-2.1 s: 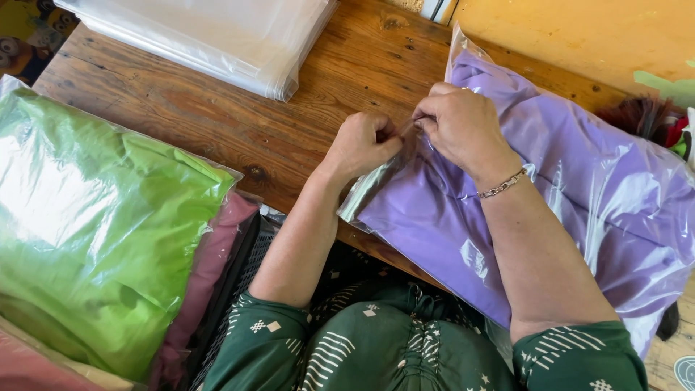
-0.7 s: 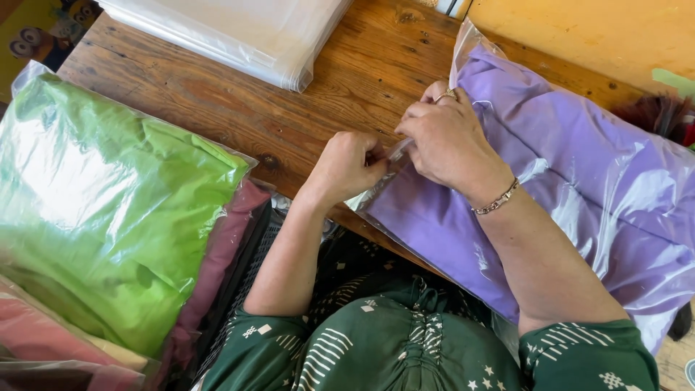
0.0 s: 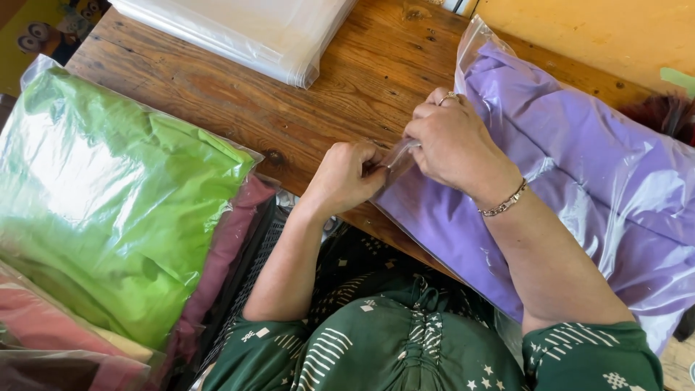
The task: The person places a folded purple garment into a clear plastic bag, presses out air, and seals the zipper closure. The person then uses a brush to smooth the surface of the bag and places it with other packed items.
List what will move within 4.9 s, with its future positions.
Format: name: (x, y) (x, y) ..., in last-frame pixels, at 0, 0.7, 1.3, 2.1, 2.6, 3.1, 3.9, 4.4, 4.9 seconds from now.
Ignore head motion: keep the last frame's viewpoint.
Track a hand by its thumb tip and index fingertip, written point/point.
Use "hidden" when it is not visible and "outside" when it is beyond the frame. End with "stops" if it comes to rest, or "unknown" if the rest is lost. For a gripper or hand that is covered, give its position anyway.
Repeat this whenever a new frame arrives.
purple garment in clear zip bag: (545, 190) (546, 194) (545, 198) (545, 196) (555, 200) (546, 222) (535, 217) (547, 219) (552, 223)
left hand: (384, 175)/(379, 174) (376, 184)/(375, 184) (376, 189)/(374, 196) (359, 204)/(344, 217) (350, 218)/(331, 225) (393, 183)/(395, 192) (462, 176)/(436, 123) (449, 104)/(444, 112) (429, 119)/(415, 120)
right hand: (412, 154)/(417, 149) (397, 176)/(401, 173) (396, 184)/(395, 183) (425, 140)/(426, 138) (490, 73)/(495, 54) (516, 103)/(536, 87) (531, 175)/(564, 134) stops

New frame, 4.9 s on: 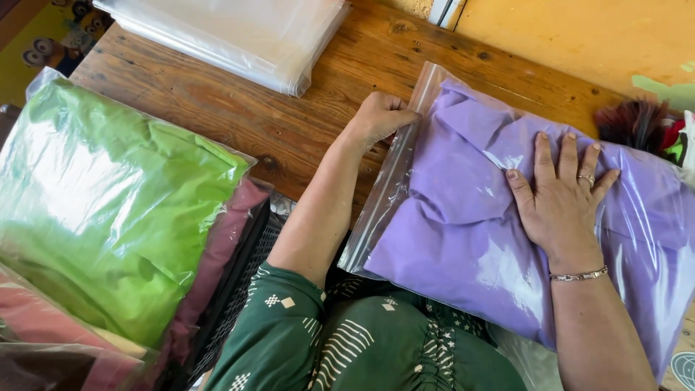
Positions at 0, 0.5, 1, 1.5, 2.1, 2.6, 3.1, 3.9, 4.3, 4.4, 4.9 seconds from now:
purple garment in clear zip bag: (532, 219) (531, 220) (530, 222) (528, 219) (529, 221) (525, 220) (523, 219) (516, 219) stops
left hand: (415, 123)/(402, 124) (413, 147)/(390, 145) (393, 169)/(373, 179) (382, 184)/(366, 191) (393, 159)/(383, 168) (371, 223)/(352, 226) (368, 241)/(342, 245) (351, 262)/(331, 266) (357, 271)/(335, 278) (354, 268)/(329, 272) (351, 269)/(339, 275)

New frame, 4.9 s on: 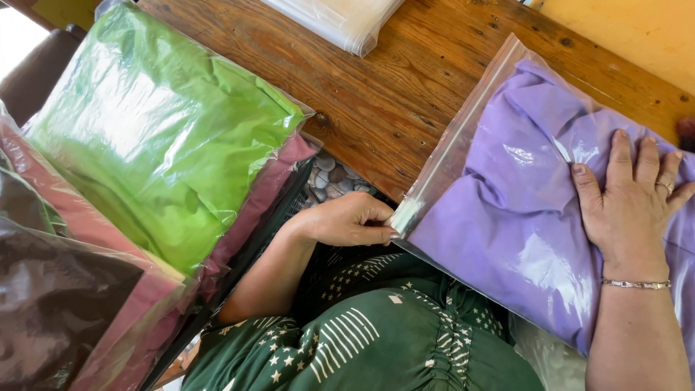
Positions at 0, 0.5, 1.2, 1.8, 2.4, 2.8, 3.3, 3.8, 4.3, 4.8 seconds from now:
purple garment in clear zip bag: (586, 212) (586, 214) (588, 222) (587, 225) (591, 223) (590, 216) (513, 164) (489, 137) (528, 200) (548, 198)
dark feather duster: (686, 134) (686, 134) (686, 134) (686, 134) (686, 134) (686, 134) (686, 134) outside outside (543, 225)
left hand: (397, 236)/(382, 241) (468, 132)/(441, 145) (512, 55)/(500, 51) (515, 46)/(509, 41) (572, 193)/(583, 140) (553, 190)/(580, 129) (575, 194)/(541, 124) (569, 176)/(555, 105) (510, 310)/(574, 249) (520, 185)/(523, 120)
right hand: (579, 164)/(621, 132) (578, 164)/(621, 133) (579, 164)/(620, 133) (579, 165)/(622, 133) (590, 164)/(628, 130) (692, 236)/outside (596, 249)/(617, 229) (680, 289)/outside outside (609, 288)/(604, 265)

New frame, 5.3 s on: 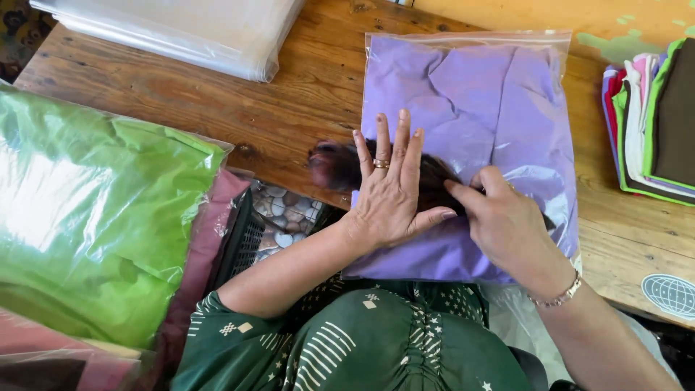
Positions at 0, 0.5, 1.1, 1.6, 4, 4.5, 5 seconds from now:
purple garment in clear zip bag: (465, 157) (465, 162) (467, 143) (475, 127) (86, 176) (37, 224) (41, 224)
dark feather duster: (424, 182) (462, 162) (561, 103) (476, 174) hidden hidden hidden
left hand: (451, 213)/(420, 133) (431, 187)/(414, 167) (430, 129)/(416, 79) (450, 174)/(439, 121) unknown
right hand: (483, 195)/(461, 175) (535, 224)/(526, 199) (560, 195)/(585, 173) (525, 248)/(520, 224) (168, 79)/(97, 41) (144, 175)/(114, 109) (127, 174)/(105, 125)

